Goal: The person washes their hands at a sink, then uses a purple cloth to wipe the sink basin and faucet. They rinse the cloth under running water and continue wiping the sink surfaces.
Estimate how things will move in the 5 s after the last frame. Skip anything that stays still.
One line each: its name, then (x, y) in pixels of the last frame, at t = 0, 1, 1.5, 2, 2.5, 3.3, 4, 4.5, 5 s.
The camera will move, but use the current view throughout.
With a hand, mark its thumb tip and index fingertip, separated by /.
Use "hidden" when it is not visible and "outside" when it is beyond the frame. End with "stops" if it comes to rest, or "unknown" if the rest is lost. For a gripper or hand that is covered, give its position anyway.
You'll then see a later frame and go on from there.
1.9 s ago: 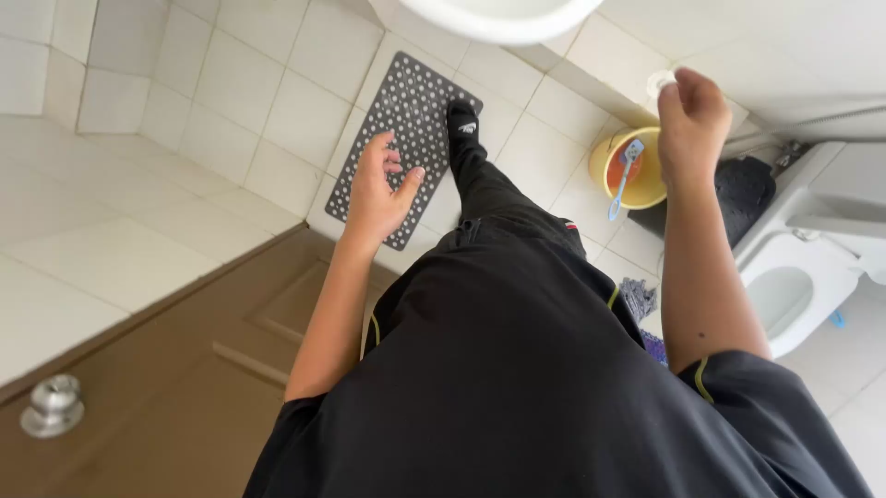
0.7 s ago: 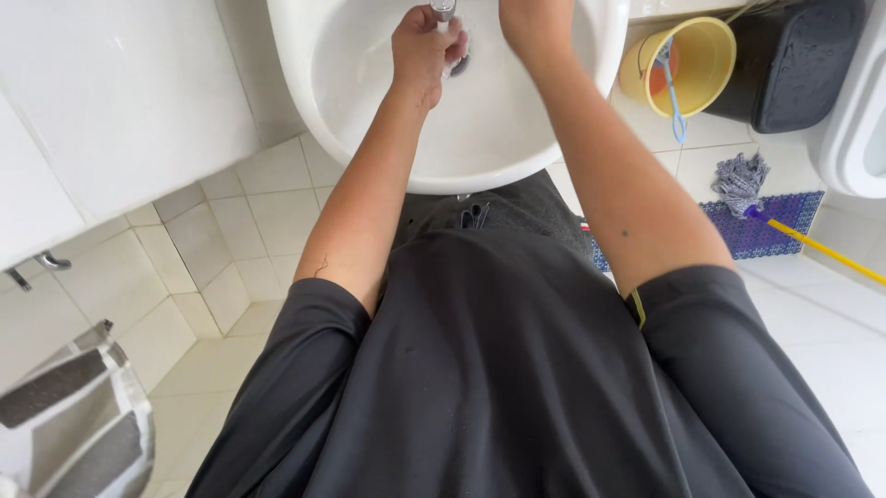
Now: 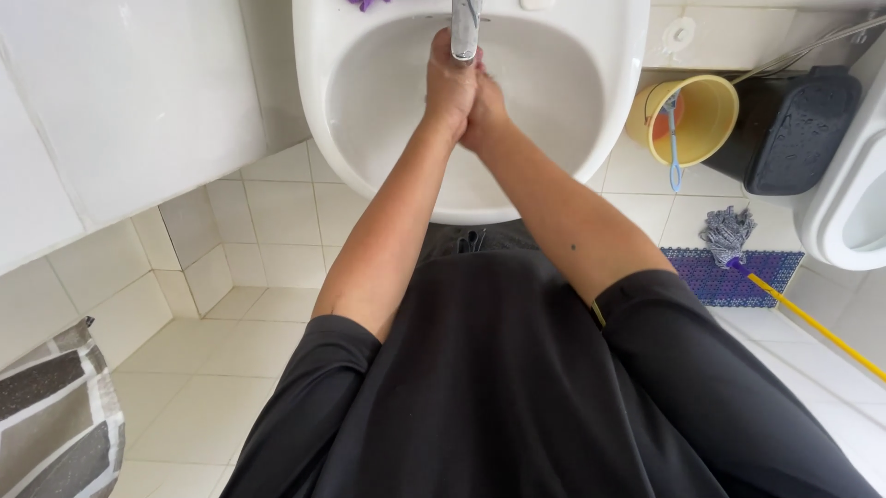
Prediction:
white soap bar: (537, 4) hidden hidden (487, 82) hidden hidden hidden outside outside
left hand: (480, 47)/(467, 28) (482, 49)/(484, 54) (484, 46)/(484, 41) (482, 56)/(486, 55) (527, 97)/(505, 51) (607, 100)/(613, 12) (593, 60)/outside (530, 131)/(541, 77) (476, 78)/(502, 79)
right hand: (469, 60)/(450, 61) outside (583, 42)/outside (466, 81)/(459, 73) (522, 88)/(485, 75) (616, 50)/(574, 20) (598, 62)/(554, 44) outside outside

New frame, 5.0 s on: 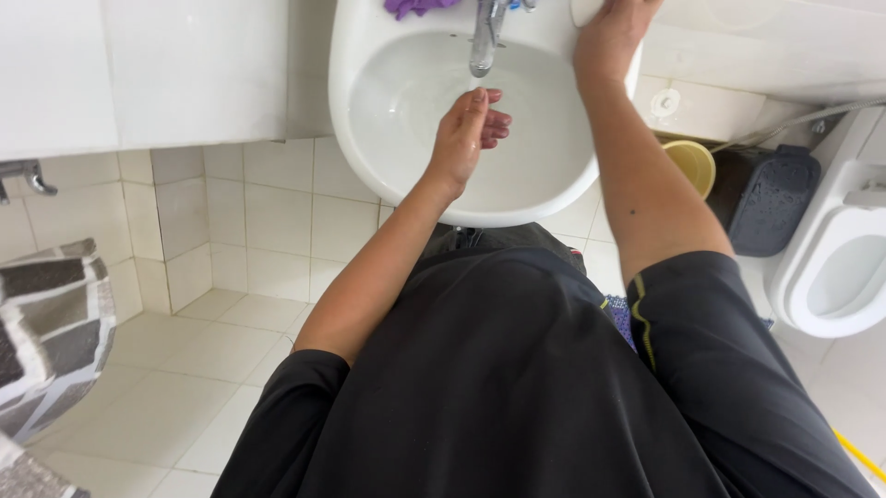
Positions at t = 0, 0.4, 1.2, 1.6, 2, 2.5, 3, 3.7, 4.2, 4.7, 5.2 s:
left hand: (478, 90)/(501, 97) (484, 101)/(489, 116) (561, 126)/(572, 102) (507, 65)/(555, 70) (546, 109)/(552, 95) (540, 97)/(541, 94) (487, 89)/(476, 84) (457, 73)/(464, 69) (516, 81)/(514, 72) (487, 49)/(492, 52) (489, 75)/(491, 57)
right hand: outside (632, 38)/(614, 44) (570, 102)/(534, 90) (534, 111)/(521, 90) (546, 93)/(521, 97) (531, 88)/(517, 94) (482, 87)/(471, 86) (463, 62)/(467, 72) (488, 82)/(482, 88) (491, 69)/(491, 68) (491, 61)/(460, 79)

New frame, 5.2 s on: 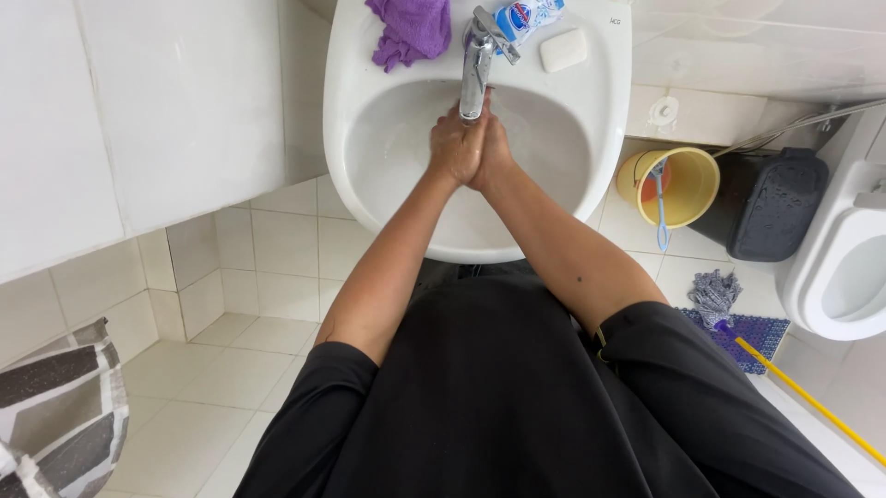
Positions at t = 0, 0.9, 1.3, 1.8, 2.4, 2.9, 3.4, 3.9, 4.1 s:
left hand: (485, 111)/(487, 92) (483, 96)/(474, 95) (507, 100)/(485, 83) (483, 84)/(486, 84) (475, 96)/(466, 98) (479, 83)/(477, 90) (470, 98)/(471, 92) (469, 114)/(464, 95) (465, 110)/(467, 103)
right hand: (487, 94)/(457, 112) (478, 104)/(466, 97) (489, 98)/(476, 95) (478, 93)/(462, 96) (458, 92)/(460, 98) (484, 114)/(448, 115) (451, 110)/(435, 113) (470, 101)/(443, 106) (463, 95)/(451, 98)

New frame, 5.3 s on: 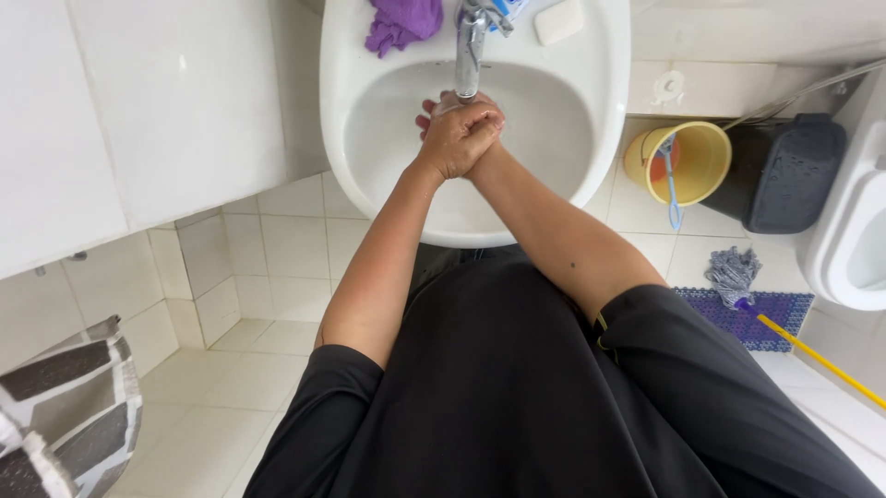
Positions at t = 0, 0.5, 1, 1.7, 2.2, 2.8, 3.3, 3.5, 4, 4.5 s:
chrome faucet lever: (493, 15) (493, 15) (493, 15) (452, 5) (451, 31) stops
left hand: (497, 126)/(500, 120) (460, 75)/(456, 97) (426, 87)/(423, 78) (444, 22)/outside (466, 95)/(449, 84) (442, 133)/(425, 106) (440, 121)/(417, 98) (446, 116)/(419, 95) (437, 87)/(413, 70) (391, 39)/outside
right hand: (462, 88)/(447, 99) (457, 122)/(441, 126) (448, 95)/(434, 88) (457, 114)/(466, 127) (455, 146)/(467, 133) (531, 201)/(539, 179) (497, 211)/(486, 201) (501, 220)/(487, 211) (511, 232)/(502, 213) (568, 146)/(569, 140)

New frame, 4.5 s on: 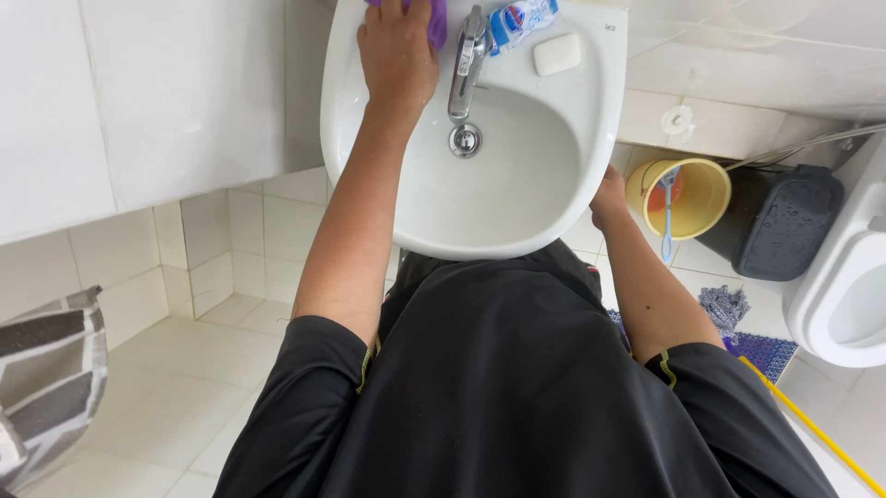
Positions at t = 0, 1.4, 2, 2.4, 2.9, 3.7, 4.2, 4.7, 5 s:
purple cloth: (415, 17) (456, 173) (492, 183) (468, 170) (481, 164) (532, 150) (531, 143) (521, 154) (532, 162)
left hand: (417, 39)/outside (428, 175)/(415, 154) (427, 164)/(431, 157) (384, 133)/(396, 131) (370, 152)/(381, 114) (406, 154)/(428, 150) (402, 151)/(410, 146) (401, 163)/(398, 171) (383, 151)/(388, 160)
right hand: (576, 171)/(579, 166) (503, 187)/(509, 126) (548, 187)/(563, 176) (550, 186)/(558, 169) (605, 126)/(603, 114) (674, 101)/(678, 92) (681, 95)/(684, 86) (666, 89)/(673, 79) (684, 96)/(692, 92)

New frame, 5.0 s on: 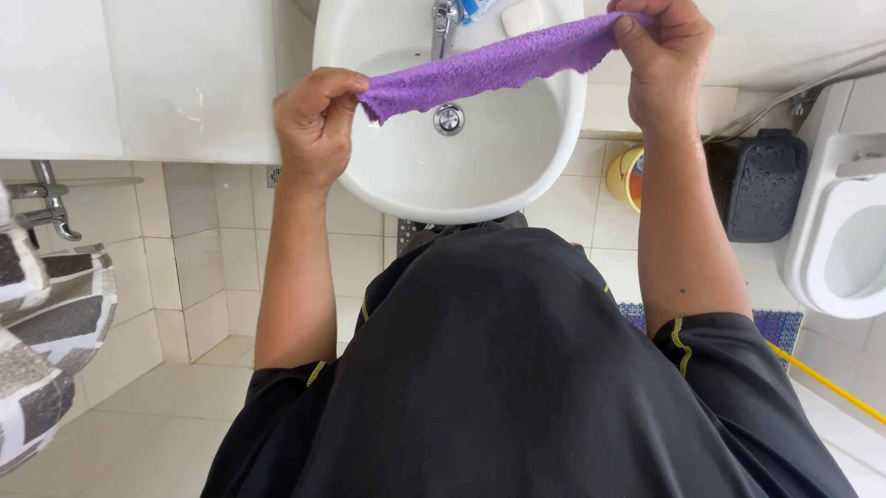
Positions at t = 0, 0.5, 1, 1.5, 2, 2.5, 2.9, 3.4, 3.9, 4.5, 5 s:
purple cloth: (493, 66) (493, 50) (451, 97) (453, 85) (522, 35) (540, 6) (551, 38) (482, 51) (513, 82) (372, 149) (463, 158)
left hand: (361, 80)/(365, 85) (341, 70)/(337, 66) (356, 77)/(349, 65) (325, 85)/(323, 48) (392, 78)/(381, 67) (451, 139)/(503, 58) (469, 165)/(528, 111) (495, 106)/outside (518, 91)/(520, 46) (308, 186)/(287, 170) (353, 157)/(341, 142)
right hand: (616, 18)/(622, 10) (644, 11)/(650, 5) (550, 66)/(531, 58) (568, 50)/(561, 28) outside outside outside (501, 117)/(497, 100) (499, 125)/(515, 51) (336, 167)/(347, 141) (469, 180)/(450, 170)

